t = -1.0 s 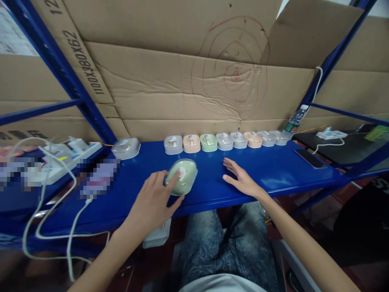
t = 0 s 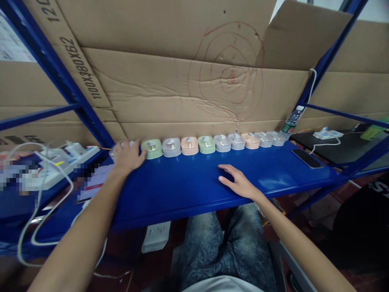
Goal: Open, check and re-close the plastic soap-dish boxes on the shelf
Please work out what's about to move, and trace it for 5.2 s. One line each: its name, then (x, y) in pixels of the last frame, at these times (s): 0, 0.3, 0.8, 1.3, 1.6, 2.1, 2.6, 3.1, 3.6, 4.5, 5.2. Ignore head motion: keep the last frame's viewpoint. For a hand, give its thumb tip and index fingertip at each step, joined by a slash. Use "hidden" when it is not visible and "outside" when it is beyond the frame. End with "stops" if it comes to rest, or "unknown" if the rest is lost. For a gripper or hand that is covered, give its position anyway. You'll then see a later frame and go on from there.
gray soap dish: (123, 150) (124, 149) (130, 148) (124, 132) (201, 163) (214, 178) (214, 176) (212, 175) (231, 155) (212, 175) (214, 173)
clear oval lid: hidden hidden hidden (125, 129) (201, 160) (221, 165) (247, 161) (249, 162) (249, 162) (249, 162) (246, 160)
white soap-dish base: hidden hidden hidden hidden hidden (215, 189) (215, 187) (214, 182) (214, 177) (212, 186) (215, 184)
left hand: (147, 150)/(140, 141) (140, 150)/(134, 145) (145, 149)/(134, 143) (151, 146)/(144, 132) (199, 172)/(204, 156) (211, 192)/(211, 157) (211, 190)/(211, 162) (210, 189)/(208, 159) (210, 190)/(209, 157) (209, 189)/(207, 159) (211, 184)/(210, 164)
right hand: (219, 178)/(216, 166) (219, 178)/(216, 169) (218, 179)/(215, 170) (219, 177)/(216, 170) (221, 177)/(225, 155) (222, 177)/(222, 158) (245, 167)/(252, 154) (211, 190)/(207, 168) (244, 147)/(229, 154) (214, 188)/(212, 168) (242, 168)/(244, 152)

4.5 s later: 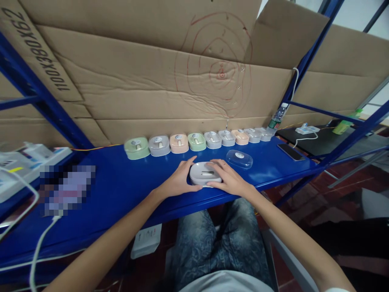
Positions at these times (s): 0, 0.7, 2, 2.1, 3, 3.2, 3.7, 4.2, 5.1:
gray soap dish: (205, 173) (206, 171) (215, 174) (215, 174) (119, 177) (117, 163) (117, 149) (113, 150) (113, 150)
gray soap dish: (264, 134) (264, 134) (264, 134) (264, 134) (264, 134) (264, 134) (264, 134) (263, 135) (267, 144)
clear oval lid: (239, 158) (238, 156) (215, 170) (215, 171) (119, 174) (116, 160) (117, 146) (112, 146) (112, 146)
clear oval lid: (264, 131) (264, 131) (264, 131) (264, 131) (264, 131) (264, 131) (264, 131) (266, 136) (267, 141)
left hand: (201, 188)/(199, 157) (203, 182)/(202, 162) (212, 187)/(211, 157) (212, 187)/(212, 158) (125, 185)/(111, 179) (125, 168)/(112, 162) (121, 155)/(116, 146) unknown
right hand: (207, 186)/(204, 166) (234, 165)/(235, 148) (216, 186)/(210, 168) (217, 187)/(211, 167) (233, 157)/(221, 159) (233, 158)/(221, 160) (232, 158)/(221, 160) (258, 139)/(265, 128) (262, 149)/(265, 144)

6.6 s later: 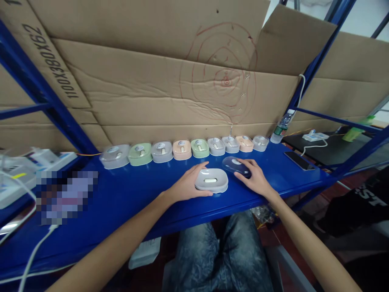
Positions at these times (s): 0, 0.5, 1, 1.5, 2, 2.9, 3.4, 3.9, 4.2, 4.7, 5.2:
gray soap dish: (211, 180) (211, 180) (211, 178) (223, 166) (222, 165) (209, 178) (209, 179) (211, 179) stops
clear oval lid: (236, 167) (249, 168) (249, 168) (249, 168) (249, 168) (249, 168) (249, 168) (248, 164) (232, 165) (212, 177) (213, 175)
white soap-dish base: (213, 191) (212, 191) (213, 189) (206, 180) (204, 180) (208, 189) (210, 189) (213, 189) (213, 189) hidden hidden
left hand: (212, 195)/(209, 162) (208, 194)/(210, 165) (208, 195)/(206, 161) (201, 194)/(203, 163) (199, 194)/(203, 163) (206, 193)/(202, 160) stops
right hand: (235, 174)/(236, 160) (224, 182)/(224, 161) (213, 186)/(209, 170) (222, 169)/(226, 159) (222, 171)/(225, 157) (215, 190)/(208, 173) (214, 194)/(206, 177) (245, 170)/(245, 158) (232, 172)/(230, 157) (213, 190)/(207, 173) (220, 179)/(214, 164)

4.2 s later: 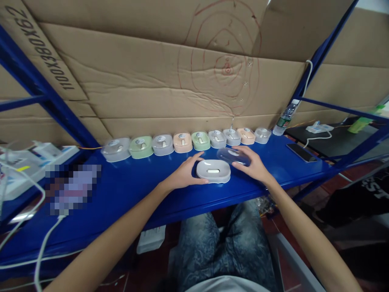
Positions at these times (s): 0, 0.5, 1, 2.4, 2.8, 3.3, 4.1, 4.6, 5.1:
gray soap dish: (213, 170) (214, 170) (215, 170) (281, 153) stops
gray soap dish: (262, 135) (262, 135) (262, 135) (262, 135) (262, 135) (263, 134) (264, 137) (245, 131) (213, 171)
clear oval lid: (233, 157) (213, 168) (215, 167) (282, 150) stops
clear oval lid: (262, 133) (262, 133) (262, 133) (262, 133) (262, 133) (263, 131) (264, 133) (245, 128) (214, 167)
left hand: (209, 182)/(206, 152) (209, 182)/(209, 156) (210, 183)/(211, 155) (208, 176)/(209, 160) (208, 174)/(207, 160) (206, 175)/(207, 162) (207, 176)/(207, 164) (206, 169)/(206, 157) (208, 181)/(206, 152)
right hand: (233, 164)/(232, 149) (214, 181)/(208, 165) (221, 171)/(215, 156) (276, 159)/(285, 148) (258, 147)/(266, 133) (255, 142)/(260, 133) (257, 138)/(266, 132) (245, 139)/(249, 123) (217, 186)/(208, 164)

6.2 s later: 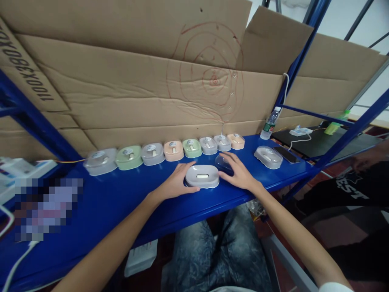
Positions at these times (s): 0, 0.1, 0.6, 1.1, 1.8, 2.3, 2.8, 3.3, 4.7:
gray soap dish: (202, 176) (202, 176) (207, 168) (217, 157) (201, 179) (204, 179) (202, 179) (203, 180) (246, 166)
clear oval lid: (226, 163) (229, 164) (229, 164) (229, 164) (229, 164) (226, 162) (203, 176) (204, 175) (245, 163)
right hand: (218, 175)/(218, 155) (206, 189)/(202, 165) (209, 169)/(207, 159) (228, 150)/(218, 154) (202, 191)/(198, 174) (225, 170)/(224, 155) (206, 187)/(199, 170) (206, 190)/(199, 174) (242, 171)/(248, 159)

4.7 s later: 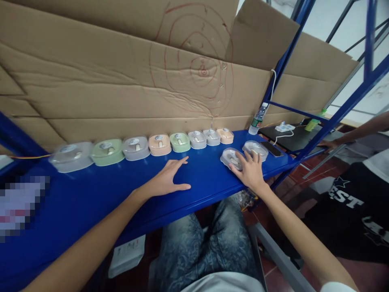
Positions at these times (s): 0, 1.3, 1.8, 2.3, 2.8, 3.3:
gray soap dish: (233, 159) hidden (237, 149) stops
peach soap dish: (225, 135) (225, 135) (225, 136) (212, 141) (187, 172) (189, 173)
clear oval lid: (233, 157) hidden hidden (244, 148) stops
clear oval lid: (225, 133) (225, 133) (225, 133) (212, 138) (187, 168) (212, 155)
left hand: (191, 186)/(190, 157) (192, 184)/(192, 164) (190, 184)/(192, 165) (185, 168)/(183, 153) (188, 186)/(187, 155) (188, 187)/(187, 159)
right hand: (230, 165)/(236, 153) (225, 146)/(232, 132) (221, 139)/(227, 132) (220, 145)/(216, 134) (194, 183)/(188, 166) (213, 160)/(216, 149)

